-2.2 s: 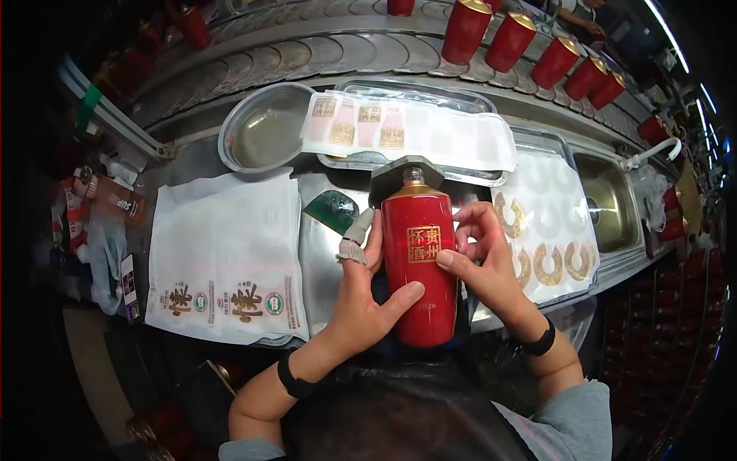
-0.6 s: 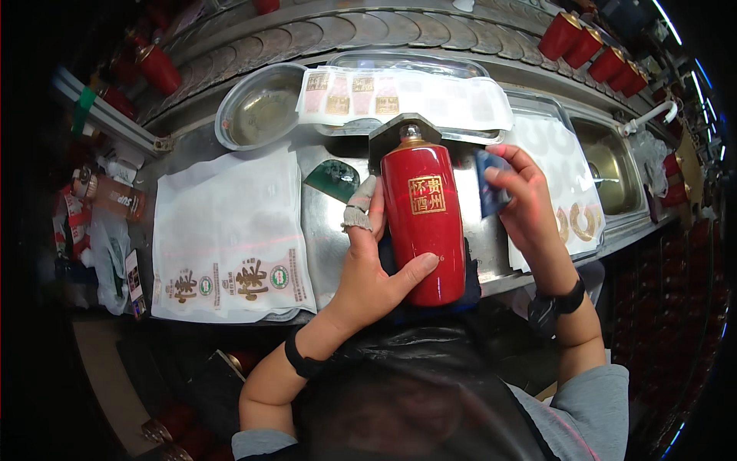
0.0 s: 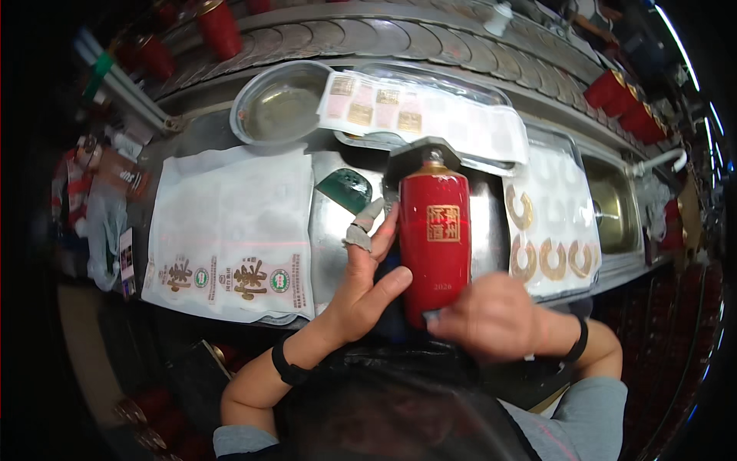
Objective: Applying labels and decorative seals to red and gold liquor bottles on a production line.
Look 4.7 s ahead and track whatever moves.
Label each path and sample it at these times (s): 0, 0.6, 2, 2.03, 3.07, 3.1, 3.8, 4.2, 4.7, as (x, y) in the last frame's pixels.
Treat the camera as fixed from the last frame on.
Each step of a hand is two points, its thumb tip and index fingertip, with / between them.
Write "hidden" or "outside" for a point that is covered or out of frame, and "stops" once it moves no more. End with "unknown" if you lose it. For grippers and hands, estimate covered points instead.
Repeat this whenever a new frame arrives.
red liquor bottle with gold label: (435, 240) (432, 240) (431, 249) (429, 248) (458, 231) (451, 232) outside outside outside
blue squeegee card: (434, 317) (437, 282) (442, 231) (449, 207) hidden hidden hidden hidden hidden
left hand: (408, 272)/(375, 200) (401, 278)/(367, 211) (408, 234)/(409, 188) (404, 228)/(403, 182) (453, 142)/(431, 138) (454, 137)/(431, 133) outside outside outside
right hand: (452, 326)/(440, 321) (442, 295)/(448, 294) (427, 243)/(436, 221) (444, 218)/(453, 203) (465, 290)/(486, 237) (449, 293)/(477, 230) (350, 383)/(251, 388) (295, 338)/(226, 327) (315, 272)/(264, 249)

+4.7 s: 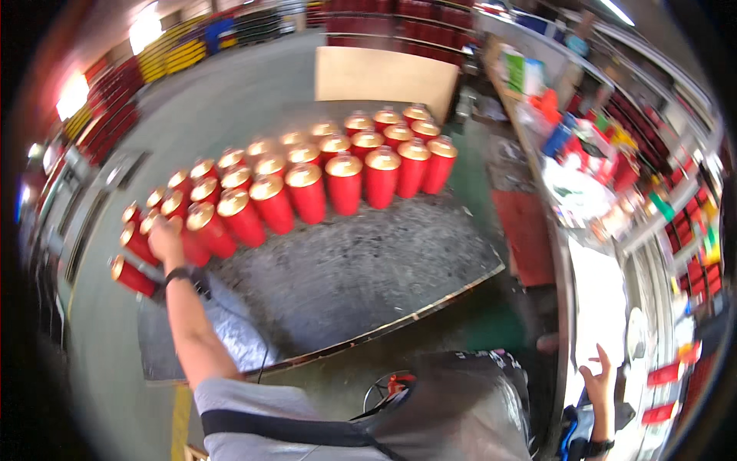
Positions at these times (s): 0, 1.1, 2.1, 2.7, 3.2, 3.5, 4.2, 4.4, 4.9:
red liquor bottle with gold shoulder: (672, 281) (672, 281) (633, 435) (607, 373) (589, 368) (585, 364) (590, 368) (599, 373) (621, 376)
blue squeegee card: hidden hidden outside outside outside outside outside outside (601, 457)
gold C-shaped decal: outside outside outside outside outside outside outside outside (618, 426)
left hand: (172, 219)/(164, 220) (632, 336)/(645, 328) (619, 392)/(629, 387) (607, 397)/(632, 364) (590, 393)/(611, 358) (585, 390)/(604, 348) (576, 388)/(605, 345) (586, 393)/(607, 355) (604, 420)/(598, 422)

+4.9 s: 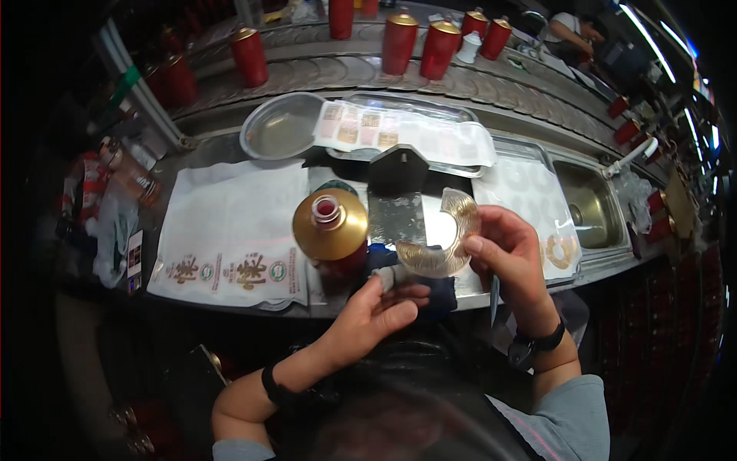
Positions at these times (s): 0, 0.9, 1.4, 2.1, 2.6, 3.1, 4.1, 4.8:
blue squeegee card: (495, 297) (385, 278) hidden hidden hidden hidden (371, 271) hidden
gold C-shaped decal: (444, 240) (331, 220) (327, 226) stops
left hand: (411, 310)/(415, 274) (302, 223)/(278, 175) (308, 241)/(271, 187) (304, 234)/(272, 187) (301, 231)/(271, 187) (300, 227)/(270, 188) (298, 229)/(270, 187) (294, 220)/(274, 181)
right hand: (472, 240)/(463, 212) (358, 215)/(364, 167) (347, 235)/(357, 161) (341, 214)/(352, 152) (337, 213)/(348, 153) (334, 217)/(345, 156) (334, 226)/(349, 153) (334, 224)/(350, 155)

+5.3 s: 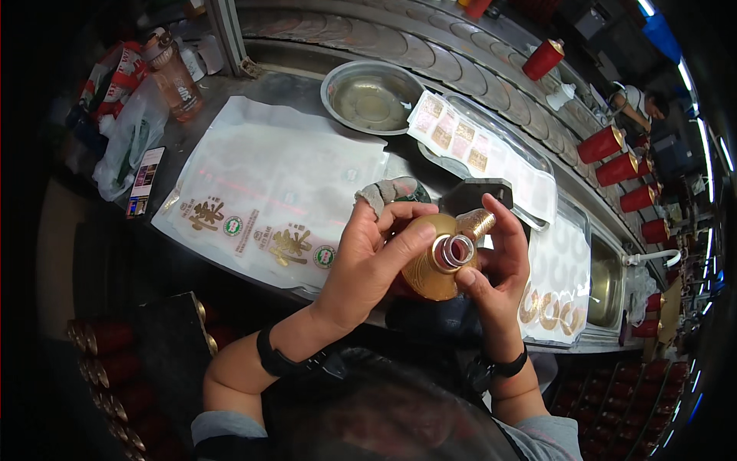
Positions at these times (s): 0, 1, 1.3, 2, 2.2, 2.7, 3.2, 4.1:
left hand: (417, 227)/(411, 186) (405, 228)/(401, 183) (393, 250)/(389, 194) (418, 236)/(404, 195) (419, 232)/(405, 193) (397, 293)/(381, 218) (409, 310)/(404, 260) (429, 293)/(438, 269)
right hand: (456, 273)/(487, 198) (455, 269)/(483, 195) (457, 265)/(486, 190) (456, 265)/(485, 192) (455, 268)/(482, 196) (452, 267)/(481, 195) (457, 262)/(477, 192) (463, 250)/(477, 190)

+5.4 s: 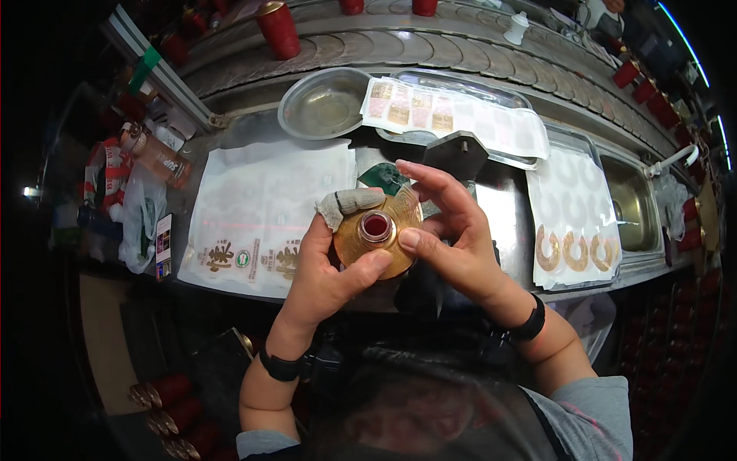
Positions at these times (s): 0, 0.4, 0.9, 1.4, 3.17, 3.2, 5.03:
blue squeegee card: (439, 296) (457, 299) (452, 295) (457, 296) (454, 290) (453, 290) (453, 299)
left hand: (386, 256)/(372, 193) (371, 265)/(402, 198) (389, 269)/(388, 198) (391, 268)/(396, 204) (392, 267)/(393, 203) stops
right hand: (400, 238)/(402, 165) (424, 237)/(423, 175) (409, 241)/(406, 205) (415, 231)/(417, 208) (406, 232)/(412, 209) (406, 232)/(412, 210) (403, 246)/(411, 213)

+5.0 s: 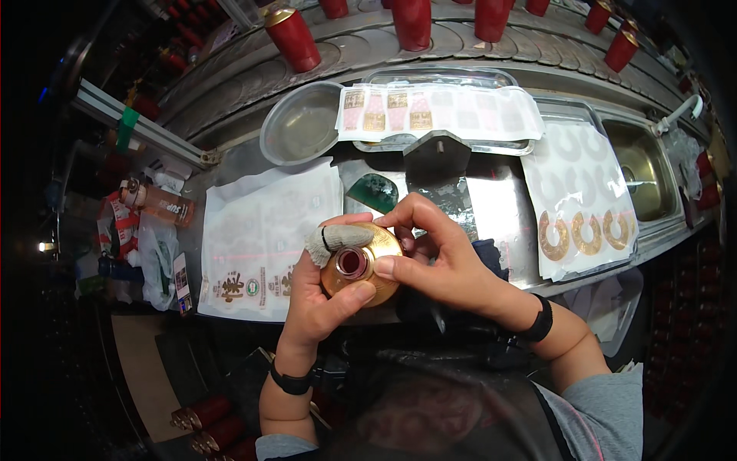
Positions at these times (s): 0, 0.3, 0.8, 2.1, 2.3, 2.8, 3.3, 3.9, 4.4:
blue squeegee card: (436, 316) (437, 310) (442, 318) (428, 238) (431, 259) (418, 256) (436, 235) (444, 238) (445, 244)
left hand: (369, 290)/(365, 219) (370, 288)/(363, 217) (369, 291)/(365, 220) (373, 289)/(368, 219) (372, 287)/(368, 220) (372, 289)/(368, 220) (367, 288)/(359, 220) (366, 287)/(355, 215) (361, 283)/(346, 219)
right hand: (378, 268)/(386, 232) (382, 251)/(384, 227) (385, 275)/(382, 232) (417, 244)/(424, 220) (422, 263)/(426, 237) (443, 276)/(440, 271) (419, 240)/(435, 218) (431, 238)/(448, 220) (429, 245)/(444, 225)

